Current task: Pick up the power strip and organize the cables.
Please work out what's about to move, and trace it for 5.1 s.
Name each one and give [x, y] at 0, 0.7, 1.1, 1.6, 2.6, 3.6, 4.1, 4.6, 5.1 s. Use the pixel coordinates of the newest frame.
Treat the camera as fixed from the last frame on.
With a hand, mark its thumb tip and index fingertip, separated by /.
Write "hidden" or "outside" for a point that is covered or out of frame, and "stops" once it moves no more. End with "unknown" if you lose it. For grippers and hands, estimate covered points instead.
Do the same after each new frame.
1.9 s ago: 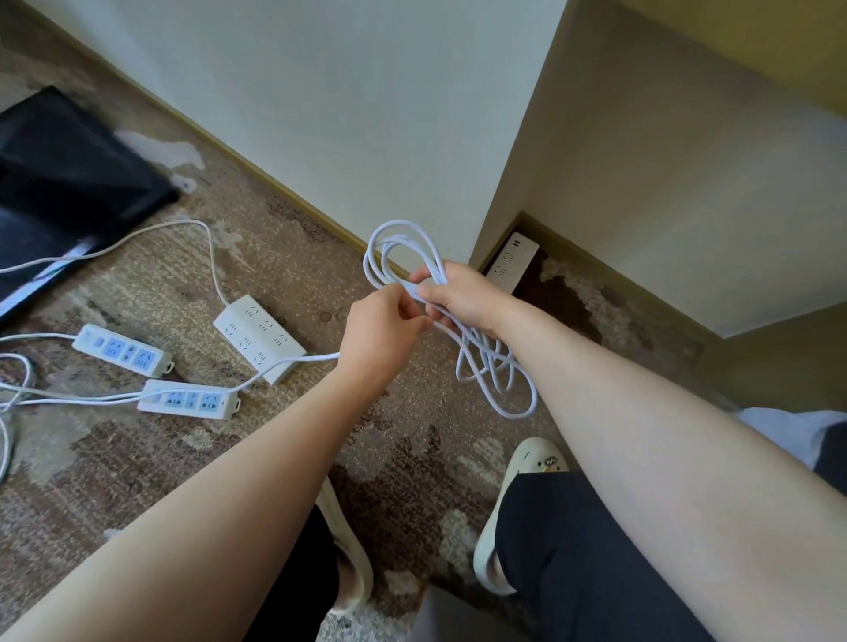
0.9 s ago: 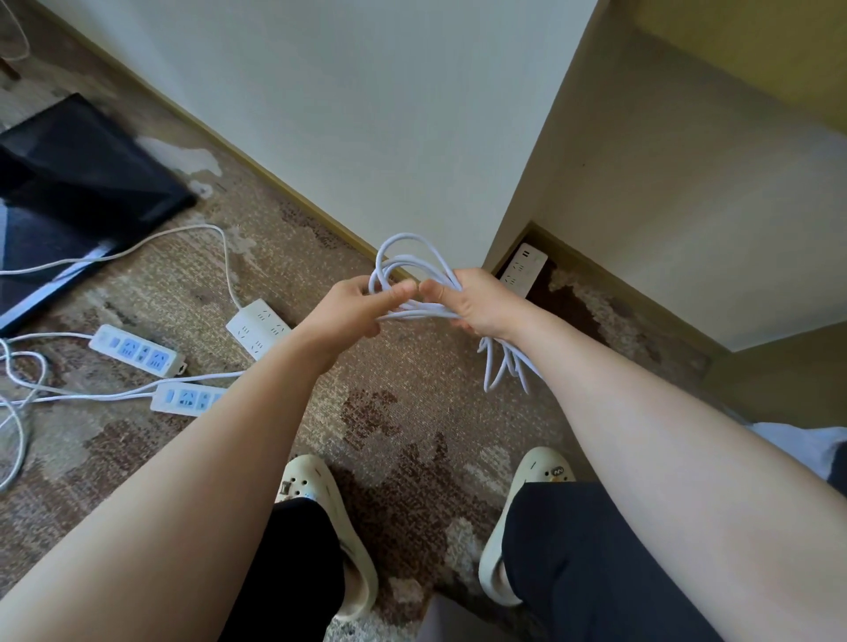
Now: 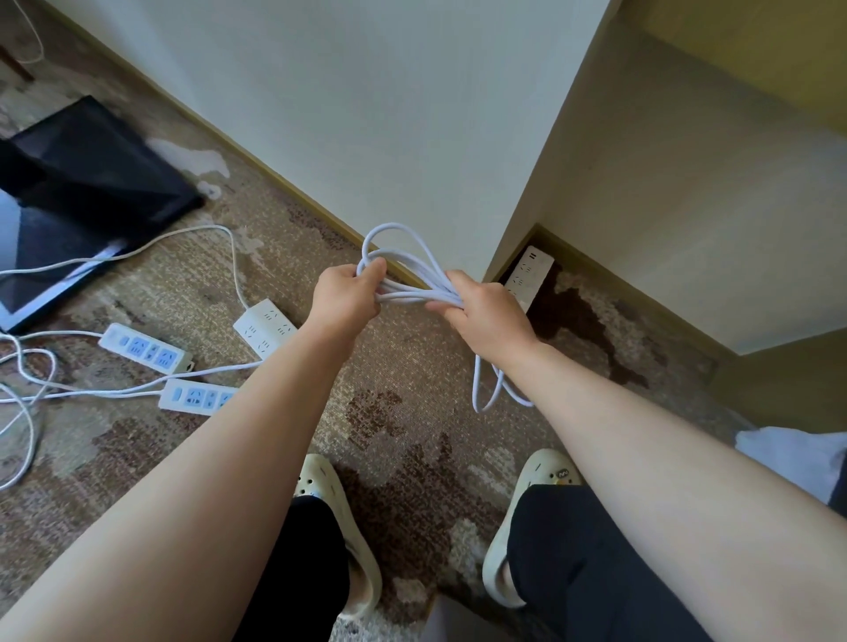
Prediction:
long coiled white cable: [437, 289] [441, 284] [467, 265] [481, 256] [487, 246] [487, 255] [468, 253] [481, 249] [502, 242]
left hand: [378, 264]/[382, 288] [381, 258]/[381, 284] [333, 313]/[339, 327] [361, 312]/[374, 333] [446, 295]/[465, 304] [427, 318]/[443, 328] [429, 337]/[443, 354] [327, 366]/[332, 379] [360, 377]/[369, 390]
right hand: [428, 301]/[441, 291] [418, 282]/[438, 306] [454, 254]/[481, 286] [482, 241]/[484, 279] [489, 222]/[491, 261] [464, 260]/[486, 273] [450, 255]/[458, 267] [464, 247]/[471, 255] [481, 238]/[486, 239]

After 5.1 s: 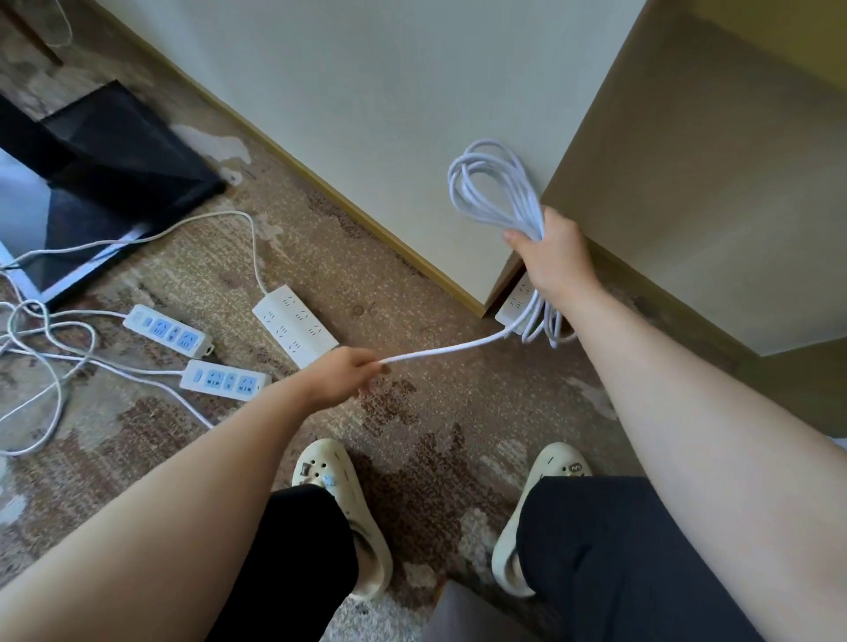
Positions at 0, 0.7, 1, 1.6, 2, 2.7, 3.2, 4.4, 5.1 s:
long coiled white cable: [527, 232] [508, 255] [517, 245] [484, 265] [496, 262] [515, 256] [514, 251] [495, 258] [496, 253]
left hand: [380, 362]/[388, 376] [436, 330]/[434, 345] [371, 336]/[368, 348] [452, 288]/[450, 305] [392, 295]/[393, 309] [370, 290]/[380, 304] [414, 268]/[426, 298] [464, 294]/[460, 322] [470, 318]/[468, 338]
right hand: [505, 227]/[510, 228] [485, 257]/[488, 255] [494, 246]/[500, 246] [462, 271]/[465, 269] [475, 273]/[478, 272] [493, 272]/[504, 271] [492, 262]/[503, 268] [458, 269]/[468, 262] [478, 275]/[479, 263]

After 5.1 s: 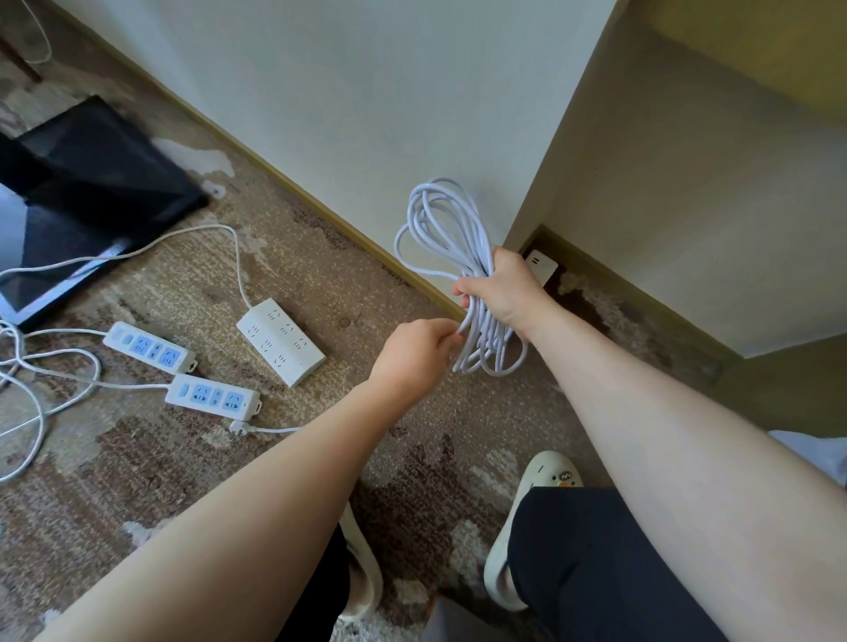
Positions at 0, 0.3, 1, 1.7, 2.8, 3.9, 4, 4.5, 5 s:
long coiled white cable: [476, 265] [496, 254] [480, 265] [465, 282] [466, 286] [454, 296] [456, 288] [452, 291] [458, 286]
left hand: [452, 331]/[451, 350] [409, 357]/[412, 374] [406, 369]/[402, 388] [467, 341]/[446, 361] [416, 296]/[372, 244] [411, 275]/[413, 292] [405, 266]/[407, 282] [398, 269]/[398, 288] [402, 259]/[402, 276]
right hand: [459, 287]/[459, 275] [488, 265]/[484, 254] [466, 273]/[469, 268] [445, 302]/[448, 294] [437, 285]/[445, 297] [454, 334]/[452, 322] [462, 314]/[464, 310] [456, 307]/[463, 295] [445, 300]/[472, 304]

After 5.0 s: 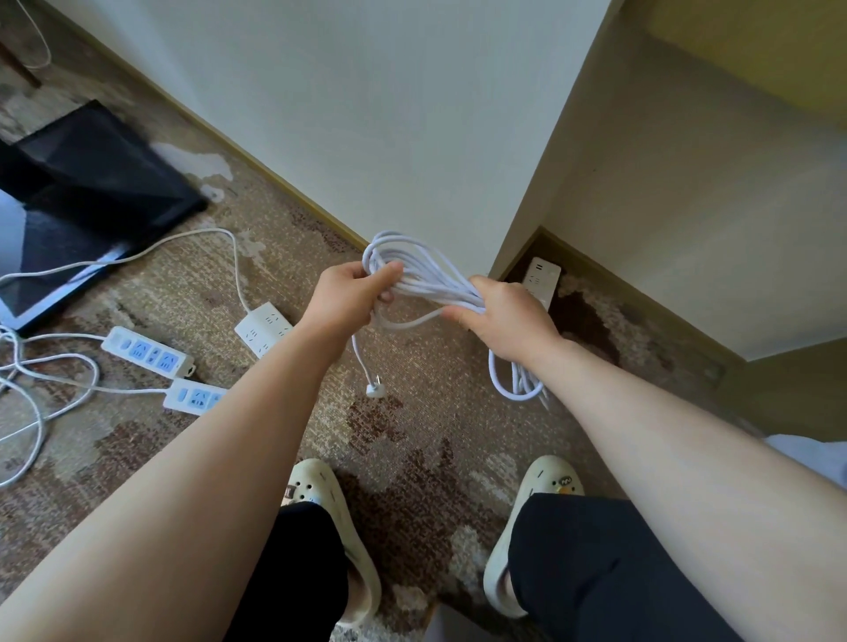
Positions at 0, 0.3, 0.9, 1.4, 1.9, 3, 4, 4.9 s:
long coiled white cable: [454, 291] [489, 264] [464, 285] [458, 297] [453, 312] [595, 364] [571, 341] [547, 316]
narrow white power strip with USB ports: [537, 286] [537, 286] [537, 286] [537, 286] [537, 286] [535, 308] [524, 284] [521, 285]
left hand: [397, 265]/[397, 282] [380, 302]/[388, 317] [394, 286]/[411, 288] [388, 273]/[422, 278] [447, 256]/[426, 254] [523, 357]/[529, 323] [502, 339]/[509, 309] [495, 348]/[517, 323]
right hand: [441, 305]/[468, 309] [474, 267]/[494, 286] [445, 284]/[462, 294] [449, 319]/[451, 313] [441, 337]/[442, 321] [587, 363]/[594, 361] [568, 335]/[598, 319] [534, 317]/[545, 298]

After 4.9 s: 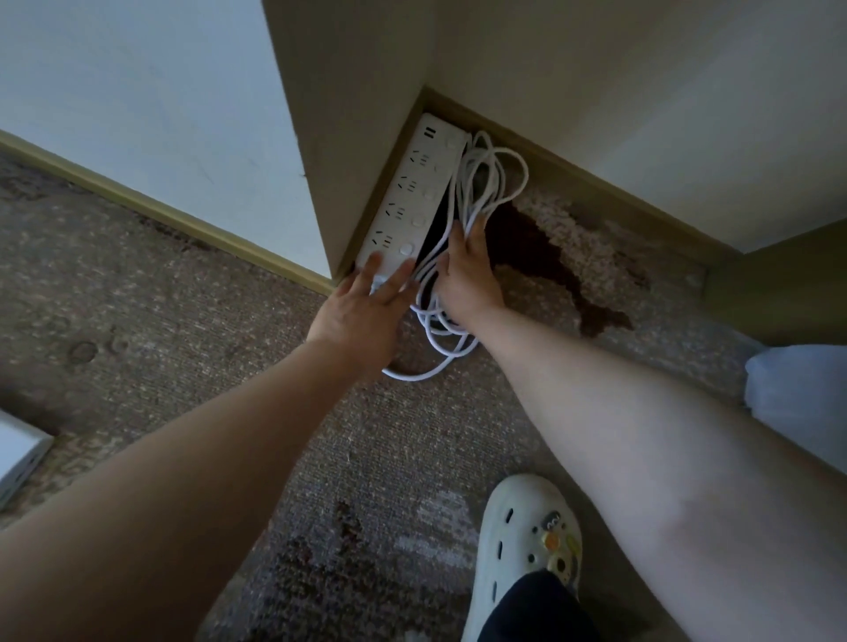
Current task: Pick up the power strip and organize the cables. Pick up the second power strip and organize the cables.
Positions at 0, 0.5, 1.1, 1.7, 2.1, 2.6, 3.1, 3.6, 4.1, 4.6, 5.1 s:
long coiled white cable: [463, 245] [464, 242] [465, 265] stops
wide white power strip: [16, 450] [16, 450] outside [68, 422] [206, 428] outside hidden hidden hidden hidden [535, 280]
white cord of the wide power strip: outside outside outside outside [9, 439] outside hidden hidden hidden outside [245, 370]
left hand: [390, 323]/[418, 270] [370, 358]/[385, 292] outside outside outside unknown
right hand: [445, 252]/[456, 217] [438, 309]/[451, 267] outside [3, 537]/outside [164, 564]/[108, 416] unknown

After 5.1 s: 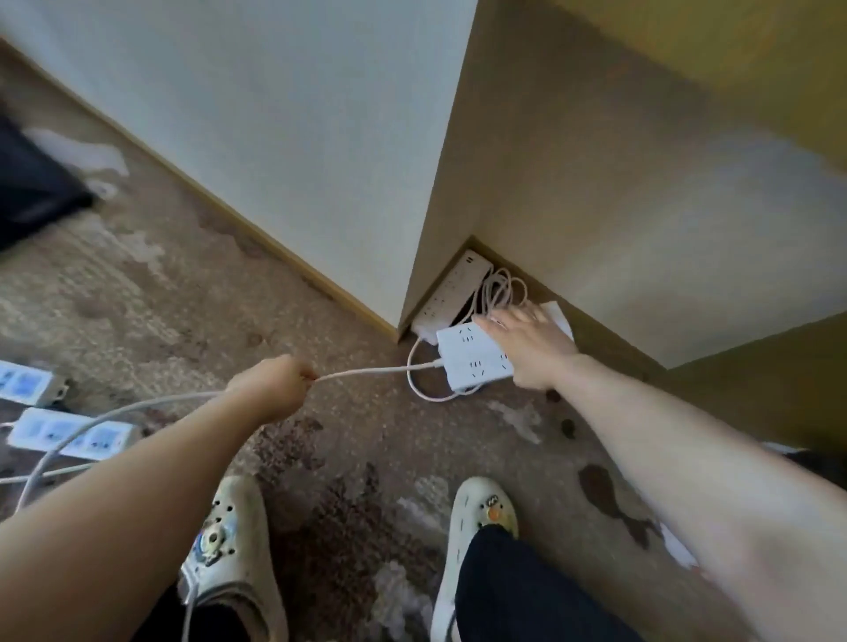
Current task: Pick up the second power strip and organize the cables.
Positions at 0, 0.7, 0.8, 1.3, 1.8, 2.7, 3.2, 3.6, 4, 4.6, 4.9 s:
wide white power strip: [503, 344] [461, 315] [461, 316] [453, 293] [462, 285] [466, 277] stops
white cord of the wide power strip: [328, 376] [356, 372] [356, 371] [366, 359] [364, 371] [340, 351] [337, 299] [313, 267] [353, 268] [403, 262] [413, 262]
left hand: [308, 374]/[324, 381] [343, 380]/[350, 387] [344, 379]/[351, 386] [355, 365]/[362, 372] [348, 380]/[358, 391] [324, 367]/[324, 382] [320, 307]/[328, 327] [249, 310]/[267, 331] [293, 311]/[316, 326] [390, 334]/[399, 348] [408, 347]/[406, 367]
right hand: [516, 367]/[478, 312] [482, 324]/[438, 298] [483, 335]/[444, 298] [444, 332]/[464, 294] [464, 319]/[452, 288] [375, 349]/[374, 356] [367, 311]/[371, 332] [394, 287]/[386, 308] [432, 273]/[423, 298] [439, 288]/[407, 312] [436, 285]/[397, 308]

